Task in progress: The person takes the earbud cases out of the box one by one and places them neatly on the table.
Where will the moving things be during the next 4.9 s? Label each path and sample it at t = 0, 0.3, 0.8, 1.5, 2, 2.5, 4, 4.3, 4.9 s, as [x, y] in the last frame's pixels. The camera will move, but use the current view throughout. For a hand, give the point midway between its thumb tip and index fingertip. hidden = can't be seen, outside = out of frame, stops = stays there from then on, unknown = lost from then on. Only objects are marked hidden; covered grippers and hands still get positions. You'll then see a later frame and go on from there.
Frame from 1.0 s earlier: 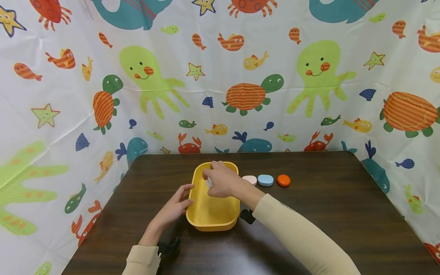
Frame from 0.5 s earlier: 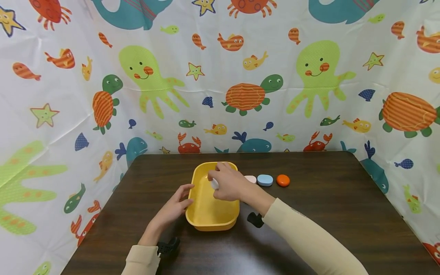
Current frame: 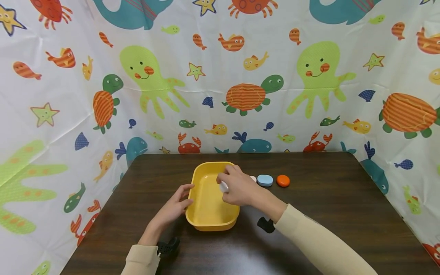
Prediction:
white round earbud case: [224, 186] [229, 188] [242, 188] [258, 186] [262, 188] [265, 192] hidden hidden hidden
right hand: [208, 188] [212, 189] [225, 190] [240, 188] [245, 190] [248, 193] [237, 183] [231, 180] [218, 176]

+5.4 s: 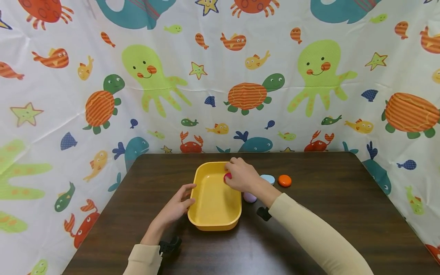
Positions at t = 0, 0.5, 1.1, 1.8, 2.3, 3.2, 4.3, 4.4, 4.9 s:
magenta round earbud case: [228, 177] hidden hidden hidden hidden hidden [215, 185] stops
right hand: [212, 174] [208, 172] [204, 176] [201, 178] [202, 177] [202, 185] stops

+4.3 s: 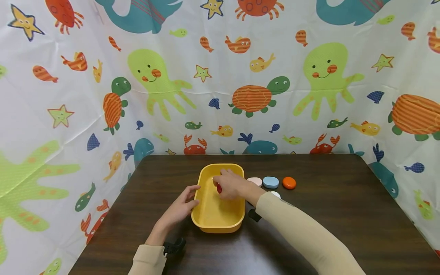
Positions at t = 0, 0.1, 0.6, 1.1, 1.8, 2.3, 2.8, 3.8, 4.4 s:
magenta round earbud case: [219, 188] [220, 188] [222, 187] [227, 188] [241, 188] [250, 187] [259, 186] [276, 186] [285, 188]
right hand: [204, 190] [205, 190] [206, 189] [211, 190] [223, 190] [232, 188] [241, 187] [258, 186] [268, 191]

